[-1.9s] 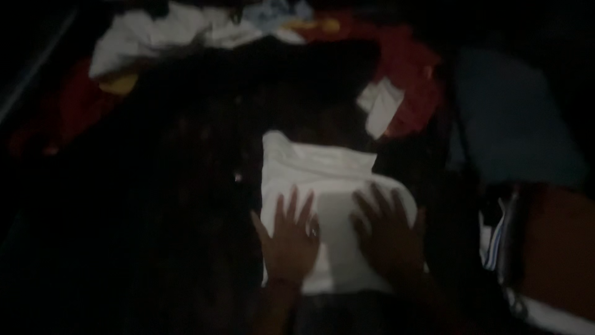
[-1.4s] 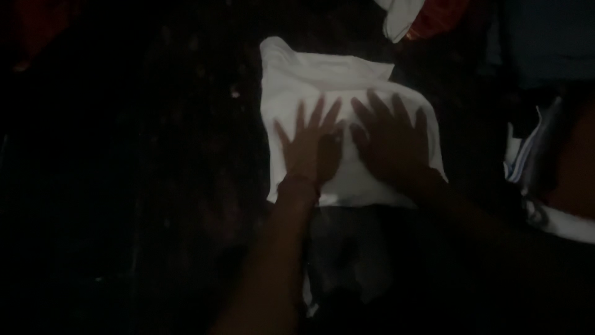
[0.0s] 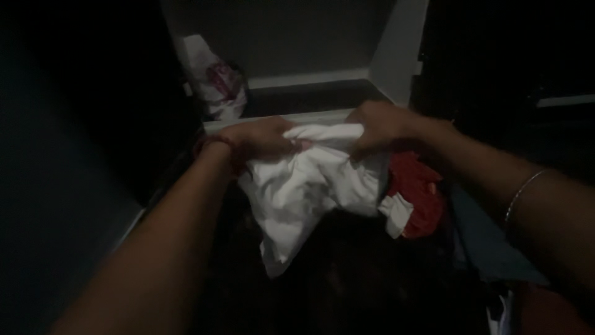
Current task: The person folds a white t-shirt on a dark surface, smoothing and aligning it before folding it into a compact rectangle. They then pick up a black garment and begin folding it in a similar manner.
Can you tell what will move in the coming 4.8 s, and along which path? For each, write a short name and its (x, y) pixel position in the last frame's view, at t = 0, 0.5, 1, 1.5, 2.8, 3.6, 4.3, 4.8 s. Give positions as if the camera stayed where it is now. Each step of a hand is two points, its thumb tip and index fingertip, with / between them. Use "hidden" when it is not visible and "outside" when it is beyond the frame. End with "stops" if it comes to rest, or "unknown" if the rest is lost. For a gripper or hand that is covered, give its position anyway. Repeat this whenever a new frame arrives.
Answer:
white t-shirt: (311, 181) (334, 182) (448, 177) outside outside (570, 206) (406, 136) (518, 208)
left hand: (315, 141)/(312, 135) (314, 147)/(315, 138) (428, 134)/(423, 125) outside outside/(592, 251) (546, 154)/(528, 163) (412, 87)/(401, 109) (471, 161)/(472, 179)
right hand: (354, 159)/(348, 137) (373, 153)/(364, 136) (505, 146)/(494, 117) outside outside outside (508, 104)/(463, 107) outside/(591, 183)

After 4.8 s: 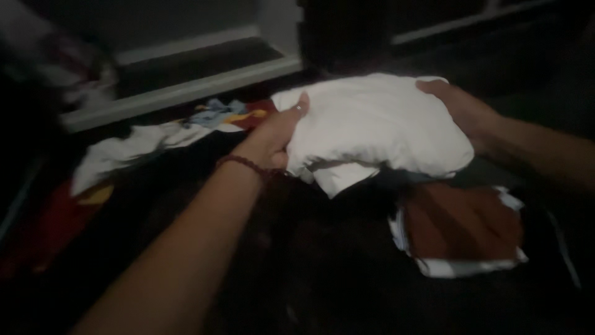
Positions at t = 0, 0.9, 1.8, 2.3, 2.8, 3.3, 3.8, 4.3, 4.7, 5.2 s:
white t-shirt: (377, 128) (457, 280) (471, 280) (450, 273) (450, 273) hidden hidden hidden hidden hidden
black garment: (163, 181) (163, 181) (163, 181) (163, 181) (163, 181) (163, 181) (194, 156) (183, 177) (143, 140) (180, 128)
left hand: (305, 97)/(319, 113) (409, 233)/(393, 227) (446, 275)/(428, 244) (233, 198)/(223, 173) (133, 191)/(121, 172) (161, 191)/(149, 173) (141, 187)/(136, 178) (121, 145)/(123, 153) (68, 45)/(76, 48) outside
right hand: (414, 84)/(405, 93) (524, 265)/(528, 274) (527, 329)/(527, 275) (399, 219)/(393, 176) (238, 167)/(230, 141) (244, 173)/(239, 159) (256, 171)/(261, 165) (236, 115)/(242, 126) (156, 18)/(170, 4) outside

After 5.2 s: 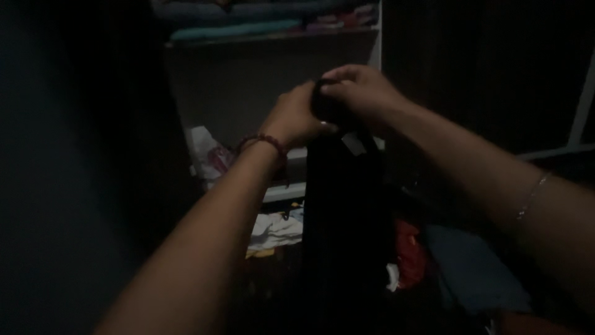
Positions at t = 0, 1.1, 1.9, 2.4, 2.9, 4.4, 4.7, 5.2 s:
black garment: (346, 219) (305, 210) (291, 199) (305, 244) (323, 234) (293, 287) (297, 291) (305, 274)
left hand: (343, 127)/(332, 90) (231, 128)/(226, 127) (255, 95)/(250, 95) (298, 182)/(288, 173) (280, 218)/(279, 258) (274, 229)/(282, 214) (290, 232)/(281, 244) (285, 221)/(279, 209)
right hand: (329, 86)/(329, 74) (345, 109)/(353, 98) (293, 158)/(297, 174) (314, 117)/(317, 131) (324, 103)/(324, 109) (291, 222)/(293, 238) (296, 220)/(302, 230) (298, 197)/(308, 208)

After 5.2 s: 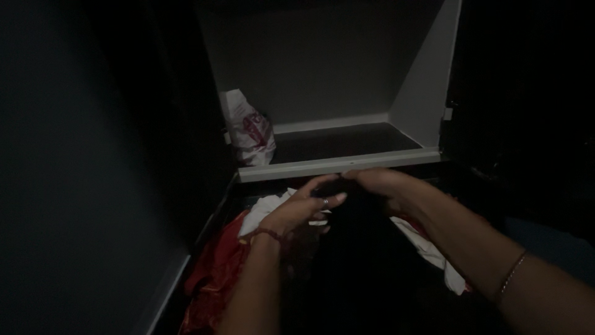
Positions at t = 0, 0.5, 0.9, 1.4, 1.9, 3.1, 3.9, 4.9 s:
black garment: (358, 256) (379, 248) (346, 215) (389, 241) (332, 254) (314, 182) (340, 264) (346, 270)
left hand: (337, 199)/(328, 184) (334, 193)/(324, 217) (315, 103)/(313, 108) (349, 157)/(345, 181) (360, 199)/(350, 185) (277, 55)/(288, 32) (330, 209)/(331, 196) (336, 207)/(339, 212)
right hand: (349, 172)/(359, 184) (343, 154)/(359, 166) (354, 121)/(364, 131) (368, 144)/(364, 161) (349, 179)/(366, 184) (375, 87)/(374, 86) (352, 188)/(350, 192) (352, 211)/(363, 199)

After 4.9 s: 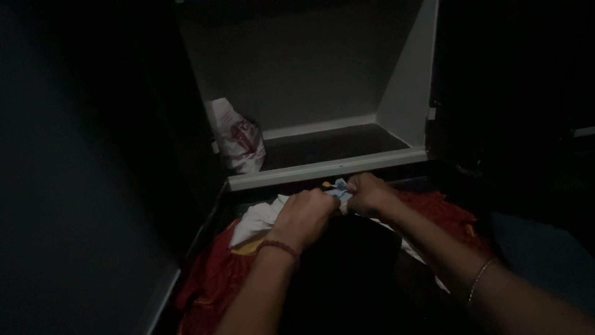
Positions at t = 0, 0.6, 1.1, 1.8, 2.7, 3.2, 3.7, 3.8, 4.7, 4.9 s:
black garment: (342, 272) (345, 245) (321, 231) (348, 266) (331, 255) (322, 218) (309, 222) (307, 227) (320, 204) (357, 114)
left hand: (329, 208)/(332, 213) (327, 166)/(330, 181) (301, 118)/(318, 107) (336, 190)/(335, 190) (352, 199)/(345, 186) (330, 104)/(331, 107) (230, 112)/(218, 104) (213, 135)/(191, 135) (220, 100)/(223, 95) outside
right hand: (347, 211)/(357, 199) (330, 155)/(345, 154) (322, 111)/(327, 97) (359, 204)/(369, 196) (344, 164)/(356, 157) (341, 212)/(334, 187) (407, 157)/(398, 150) (403, 150)/(397, 150) (440, 104)/(455, 106) outside

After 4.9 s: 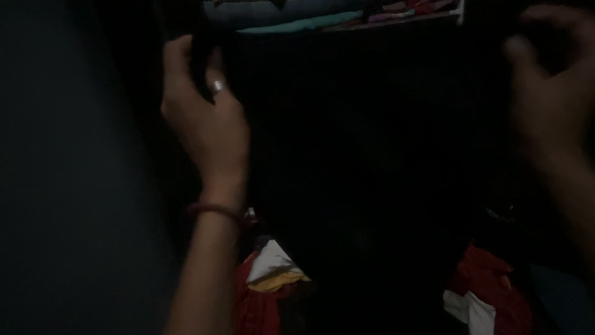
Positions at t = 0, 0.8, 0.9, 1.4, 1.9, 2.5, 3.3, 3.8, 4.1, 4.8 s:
black garment: (367, 167) (335, 233) (333, 234) (329, 239) (290, 280) (306, 290) (333, 256) (343, 266) (352, 272) (360, 275)
left hand: (217, 78)/(210, 61) (231, 158)/(234, 146) (230, 153)/(231, 142) (220, 154)/(216, 147) (202, 181)/(214, 176) (207, 181)/(211, 186) (264, 175)/(248, 172) (262, 210)/(257, 208) (266, 217)/(254, 224) (342, 189)/(332, 188)
right hand: (495, 69)/(509, 46) (445, 124)/(448, 113) (441, 124)/(445, 114) (432, 132)/(442, 137) (398, 293)/(409, 272) (389, 271)/(370, 244) (423, 148)/(435, 147) (466, 163)/(463, 145) (458, 189)/(463, 176) (357, 192)/(362, 183)

